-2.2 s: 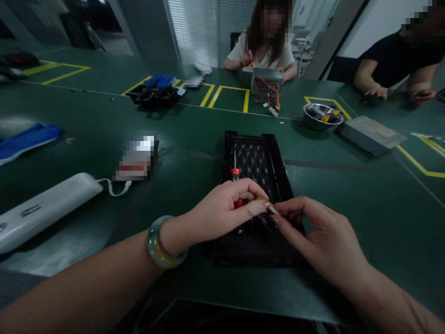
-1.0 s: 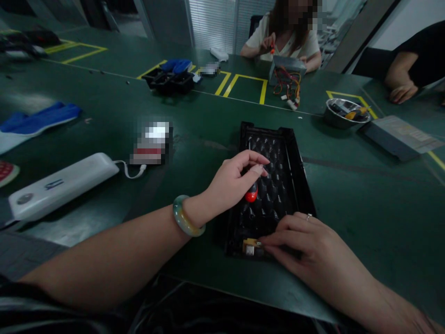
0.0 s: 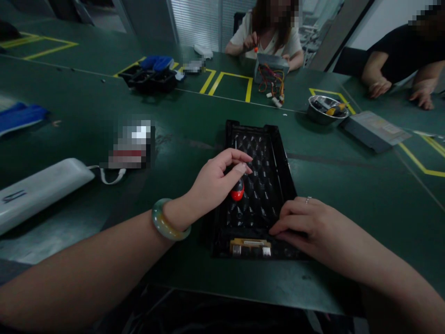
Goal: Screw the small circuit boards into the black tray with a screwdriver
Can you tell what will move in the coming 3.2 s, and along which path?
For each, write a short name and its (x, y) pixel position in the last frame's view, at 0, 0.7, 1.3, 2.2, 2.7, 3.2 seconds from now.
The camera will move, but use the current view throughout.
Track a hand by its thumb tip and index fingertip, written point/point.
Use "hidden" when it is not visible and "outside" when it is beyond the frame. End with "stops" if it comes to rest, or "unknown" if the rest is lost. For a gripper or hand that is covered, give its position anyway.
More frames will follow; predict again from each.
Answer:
red and black screwdriver: (238, 182) (238, 182) (238, 182) (238, 182) (235, 176) (324, 110)
left hand: (245, 165)/(250, 161) (240, 165)/(249, 158) (238, 166)/(247, 159) (238, 166)/(246, 158) (226, 149)/(230, 140) (221, 143)/(230, 141)
right hand: (281, 232)/(273, 235) (260, 226)/(260, 229) (238, 231)/(234, 237) (229, 235)/(233, 231) (249, 176)/(230, 170) (284, 147)/(289, 127)

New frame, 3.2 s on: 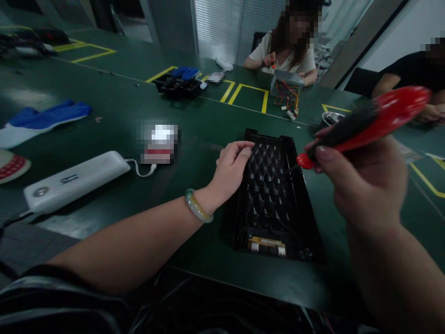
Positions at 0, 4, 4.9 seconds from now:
red and black screwdriver: (351, 133) (354, 212) (384, 169)
left hand: (247, 149)/(254, 148) (282, 214)/(271, 225) (264, 202)/(282, 200)
right hand: (312, 158)/(317, 142) (319, 231)/(327, 187) (342, 183)/(359, 151)

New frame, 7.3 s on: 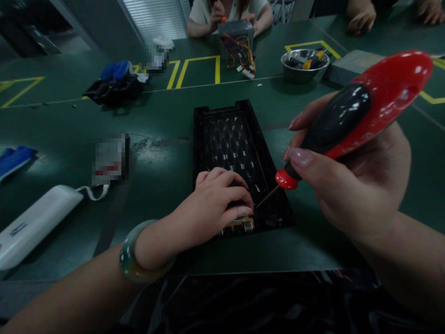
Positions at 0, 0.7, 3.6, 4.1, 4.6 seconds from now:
red and black screwdriver: (330, 130) (331, 129) (294, 162) (325, 117) (294, 139)
left hand: (250, 210)/(251, 210) (247, 210)/(249, 210) (238, 210)/(247, 212) (222, 180)/(237, 179) (227, 185)/(240, 185)
right hand: (290, 159)/(302, 124) (287, 159)/(298, 128) (265, 198)/(271, 166) (290, 157)/(325, 63) (272, 167)/(289, 92)

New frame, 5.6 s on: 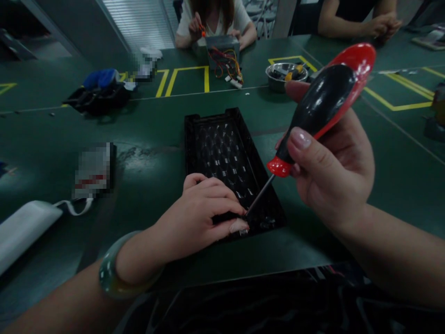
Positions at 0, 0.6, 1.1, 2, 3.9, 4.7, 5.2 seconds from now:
red and black screwdriver: (309, 121) (330, 122) (333, 121) (332, 140) (286, 172) hidden hidden
left hand: (246, 224)/(244, 220) (250, 219)/(250, 221) (248, 217)/(245, 218) (246, 213)/(249, 213) (251, 228)/(250, 219) (249, 224)/(249, 219) (248, 224)/(249, 218)
right hand: (287, 142)/(298, 96) (300, 146)/(320, 97) (301, 151)/(318, 96) (287, 175)/(324, 101) (271, 215)/(281, 102) unknown

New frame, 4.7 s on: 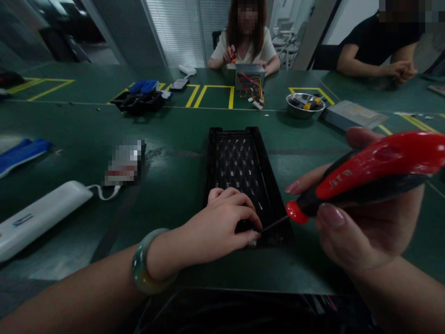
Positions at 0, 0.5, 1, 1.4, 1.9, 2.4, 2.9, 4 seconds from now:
red and black screwdriver: (348, 184) (342, 199) (310, 176) (318, 186) (375, 173) (277, 170) (251, 183) (247, 186)
left hand: (259, 236)/(259, 232) (258, 236)/(259, 230) (258, 237)/(259, 230) (258, 238)/(258, 232) (258, 239)/(259, 232) (254, 211)/(254, 215) (245, 200)/(243, 206) (209, 155)/(210, 154)
right hand: (309, 210)/(384, 156) (306, 231)/(328, 152) (308, 201)/(312, 136) (297, 220)/(312, 139) (389, 173)/(410, 107) (272, 182)/(274, 161) (258, 193)/(244, 189) (262, 179)/(265, 176)

